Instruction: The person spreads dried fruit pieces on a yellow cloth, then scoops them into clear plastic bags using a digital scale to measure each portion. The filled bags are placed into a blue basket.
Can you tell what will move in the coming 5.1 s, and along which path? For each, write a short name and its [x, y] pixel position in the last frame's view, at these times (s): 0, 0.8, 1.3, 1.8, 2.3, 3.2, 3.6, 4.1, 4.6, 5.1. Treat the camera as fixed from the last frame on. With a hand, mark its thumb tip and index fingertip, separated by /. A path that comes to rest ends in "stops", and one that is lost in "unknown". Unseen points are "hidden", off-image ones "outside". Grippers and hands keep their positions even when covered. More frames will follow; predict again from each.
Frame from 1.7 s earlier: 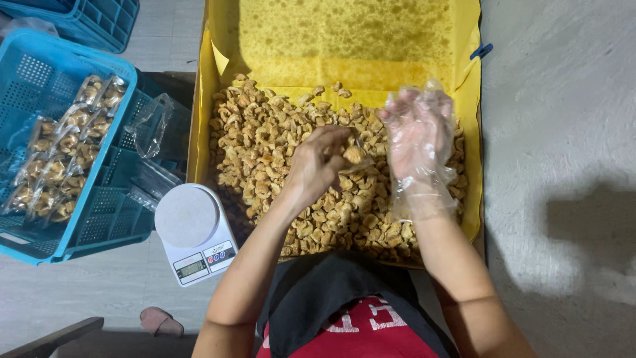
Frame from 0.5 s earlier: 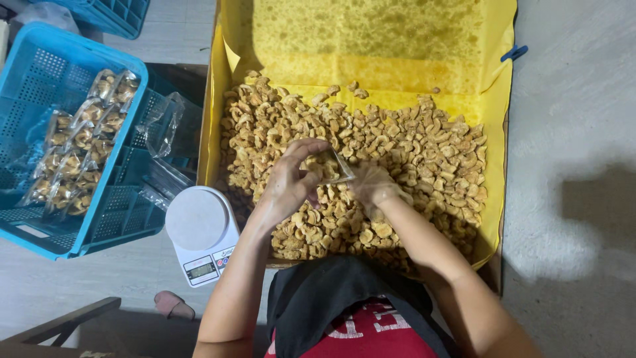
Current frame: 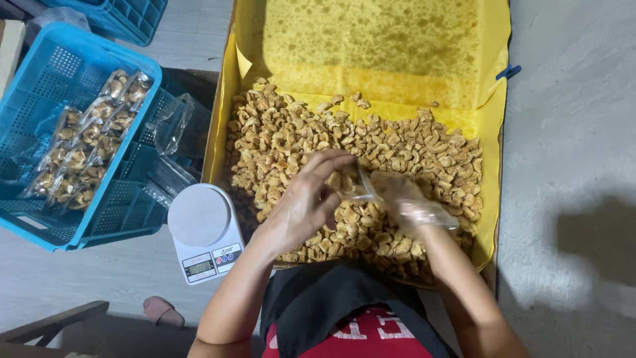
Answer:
clear plastic bag of dried fruit: [352, 183] [365, 186] [332, 175] [358, 183] [354, 189] [308, 186] [184, 217] [164, 231] [158, 231] [197, 168]
left hand: [337, 188]/[351, 154] [344, 191]/[363, 167] [317, 183]/[329, 156] [339, 195]/[359, 166] [339, 196]/[355, 170] [288, 193]/[303, 164] [158, 235]/[155, 202] [111, 242]/[115, 232] [159, 260]/[113, 219] [151, 151]/[145, 152]
right hand: [375, 195]/[369, 192] [422, 147]/[420, 127] [384, 197]/[374, 186] [400, 190]/[392, 180] [410, 190]/[404, 154] [404, 173]/[403, 156] [375, 180]/[372, 161] [366, 196]/[361, 178] [365, 200]/[362, 183] [327, 209]/[323, 195]

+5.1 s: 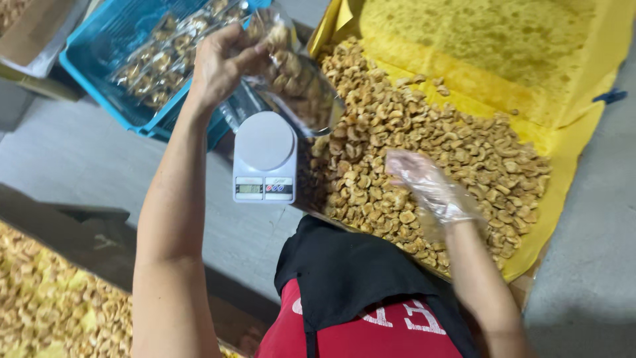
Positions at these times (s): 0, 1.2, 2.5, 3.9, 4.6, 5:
clear plastic bag of dried fruit: [296, 80] [406, 86] [437, 37] [380, 89] [357, 86] [387, 113]
left hand: [264, 48]/[257, 49] [404, 47]/[395, 47] [433, 59]/outside [365, 88]/[379, 74] [337, 93]/[352, 65] [377, 106]/[390, 92]
right hand: [396, 163]/[389, 153] [415, 133]/[401, 126] [446, 105]/[427, 91] [427, 146]/[429, 137] [389, 121]/[388, 117] [396, 96]/[383, 81]

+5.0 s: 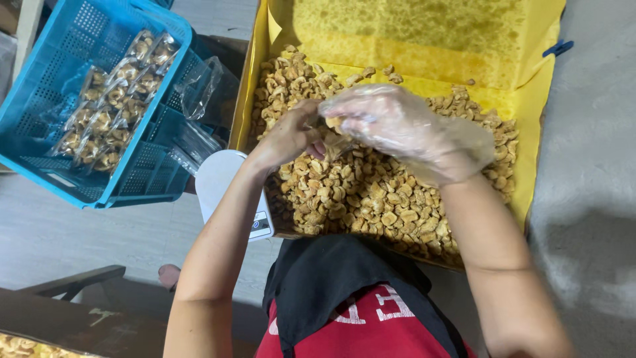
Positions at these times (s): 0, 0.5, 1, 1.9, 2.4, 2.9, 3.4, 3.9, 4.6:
clear plastic bag of dried fruit: [336, 137] [334, 146] [217, 182] [195, 191] [209, 171] [319, 121] [372, 108] [404, 116] [384, 111]
left hand: [324, 132]/[334, 113] [313, 137]/[330, 118] [186, 180]/[189, 156] [173, 202]/[140, 170] [183, 149]/[179, 152] [290, 75]/[283, 83] [351, 111]/[359, 89] [395, 97]/[438, 76] [385, 80]/[370, 83]
right hand: [336, 127]/[319, 115] [383, 100]/[368, 80] [357, 153]/[348, 139] [363, 165]/[358, 150] [351, 171]/[347, 156] [380, 163]/[350, 154] [404, 143]/[383, 124] [435, 142]/[416, 123] [420, 155]/[394, 121]

